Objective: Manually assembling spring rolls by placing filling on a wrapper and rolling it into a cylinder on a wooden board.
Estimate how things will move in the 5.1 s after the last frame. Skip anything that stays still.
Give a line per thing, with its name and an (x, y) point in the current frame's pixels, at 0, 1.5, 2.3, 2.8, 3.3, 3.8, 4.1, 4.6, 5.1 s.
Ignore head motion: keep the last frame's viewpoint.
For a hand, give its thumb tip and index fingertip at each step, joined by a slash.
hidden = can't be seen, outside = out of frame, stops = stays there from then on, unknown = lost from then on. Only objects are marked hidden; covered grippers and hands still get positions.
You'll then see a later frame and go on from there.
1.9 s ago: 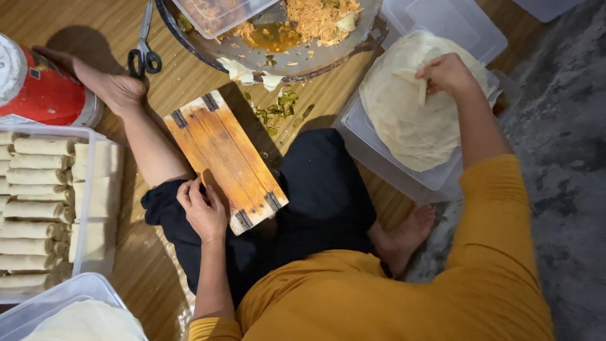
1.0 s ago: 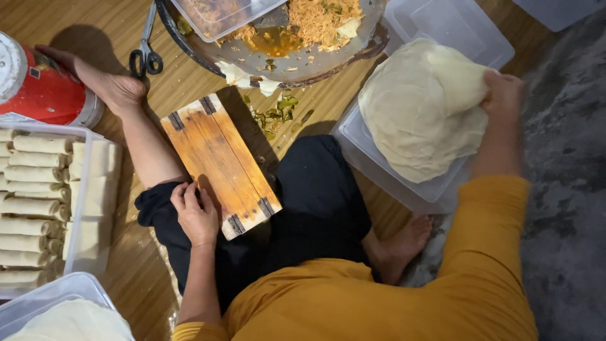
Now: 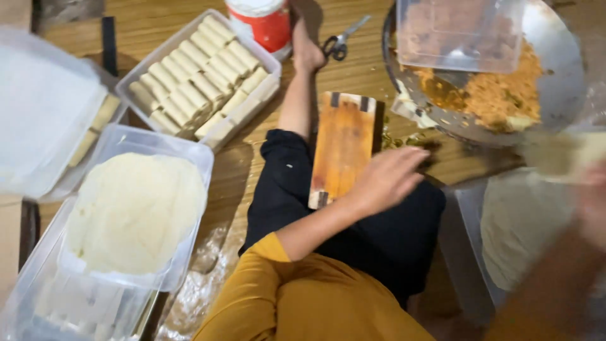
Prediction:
thin round spring roll wrapper: (563, 156) (338, 178) (365, 108) (350, 126) (348, 135) stops
left hand: (417, 174)/(420, 150) (317, 174)/(313, 169) (337, 96)/(347, 78) (329, 135)/(337, 120) (329, 148)/(334, 129) (336, 142)/(332, 117) (338, 141)/(331, 114) (338, 141)/(331, 117) (332, 140)/(326, 118)
right hand: (585, 144)/(578, 146) (356, 177)/(362, 174) (388, 109)/(382, 96) (373, 142)/(366, 130) (363, 160)/(359, 146) (490, 91)/(492, 94) (492, 86)/(498, 89) (503, 81)/(503, 80) (439, 84)/(441, 78)

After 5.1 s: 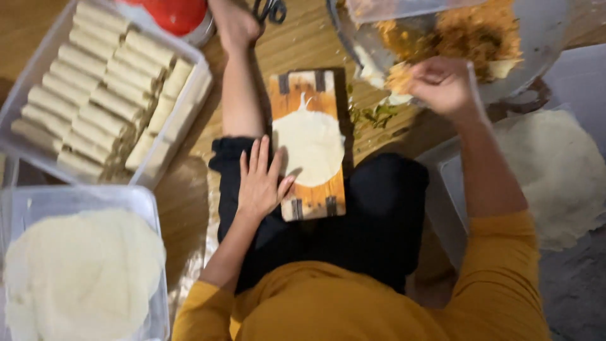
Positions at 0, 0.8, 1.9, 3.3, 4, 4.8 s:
portion of orange shredded filling: (401, 79) (301, 164) (298, 162) (294, 166) (295, 161) (301, 169)
left hand: (293, 176)/(279, 148) (297, 171)/(293, 170) (294, 169)/(291, 167) (288, 167)/(285, 166) (278, 172)/(279, 163) (293, 181)/(288, 166)
right hand: (408, 87)/(409, 80) (308, 169)/(307, 167) (309, 164)/(306, 164) (300, 169)/(295, 168) (297, 178)/(295, 174) (300, 181)/(296, 161)

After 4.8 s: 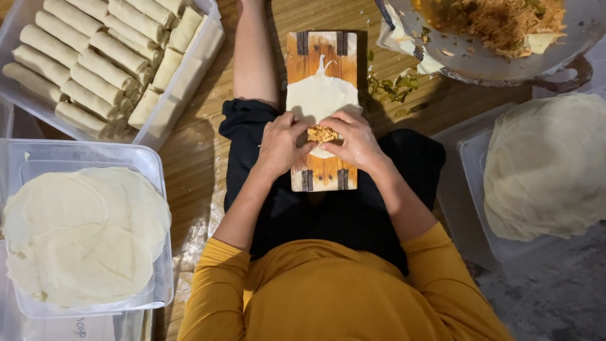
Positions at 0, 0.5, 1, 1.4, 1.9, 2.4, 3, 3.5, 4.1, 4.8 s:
thin round spring roll wrapper: (323, 111) (323, 111) (323, 111) (323, 111) (328, 108) (336, 97) (336, 98) (334, 102) (335, 101) (325, 104)
portion of orange shredded filling: (322, 134) (318, 131) (323, 132) (324, 132) (324, 131) (329, 122) (329, 122) (329, 122) (329, 122) (318, 127)
small pinch of orange filling: hidden hidden hidden hidden hidden hidden hidden (482, 18) (463, 21) hidden
left hand: (313, 146)/(308, 130) (310, 145)/(310, 126) (314, 139)/(313, 131) (311, 141)/(308, 143) (327, 153)/(332, 152) (337, 142)/(333, 141) (335, 144)/(333, 138) (334, 146)/(331, 142) (333, 149)/(330, 144) (324, 146)/(324, 149)
right hand: (322, 146)/(320, 124) (329, 136)/(328, 135) (328, 141)/(323, 128) (343, 135)/(339, 131) (349, 137)/(347, 135) (491, 31)/(485, 25) (499, 22)/(498, 31) (487, 27)/(488, 35) (466, 26)/(469, 28) (333, 134)/(332, 130)

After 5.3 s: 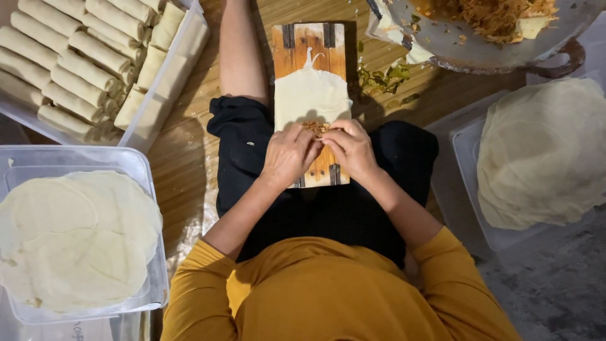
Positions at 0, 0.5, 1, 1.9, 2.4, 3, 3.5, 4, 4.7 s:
thin round spring roll wrapper: (312, 103) (315, 103) (314, 103) (313, 101) (314, 101) (314, 106) (302, 106) (306, 108) (297, 99)
left hand: (318, 146)/(311, 136) (303, 127)/(302, 129) (307, 136)/(297, 132) (321, 135)/(324, 115) (333, 148)/(329, 120) (329, 150)/(334, 131) (319, 158)/(327, 124) (326, 152)/(317, 123) (282, 129)/(277, 131)
right hand: (324, 140)/(323, 136) (329, 128)/(328, 124) (327, 125)/(329, 113) (329, 122)/(330, 105) (333, 118)/(332, 109) (341, 170)/(348, 145) (322, 177)/(346, 149) (349, 153)/(358, 129) (290, 130)/(290, 131)

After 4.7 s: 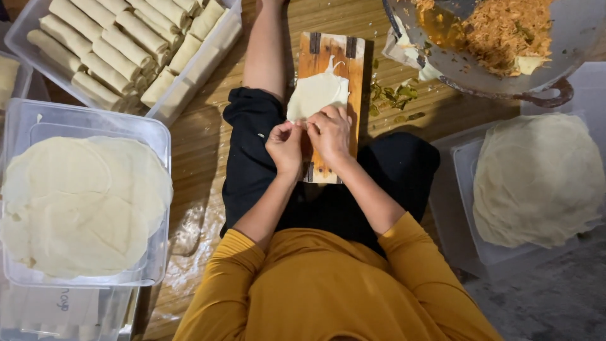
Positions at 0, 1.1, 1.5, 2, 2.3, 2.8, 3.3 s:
thin round spring roll wrapper: (318, 99) (318, 92) (325, 96) (331, 95) stops
left hand: (302, 122)/(297, 124) (322, 122)/(321, 110) (327, 119)/(323, 109) (328, 121)/(322, 114) (332, 121)/(328, 116) (322, 118)/(318, 117) (327, 122)/(320, 110)
right hand: (309, 124)/(310, 124) (315, 94)/(319, 83) (341, 113)/(344, 110) (342, 127)/(341, 124) (335, 130)/(337, 123) (342, 119)/(340, 116) (340, 115)/(341, 109)

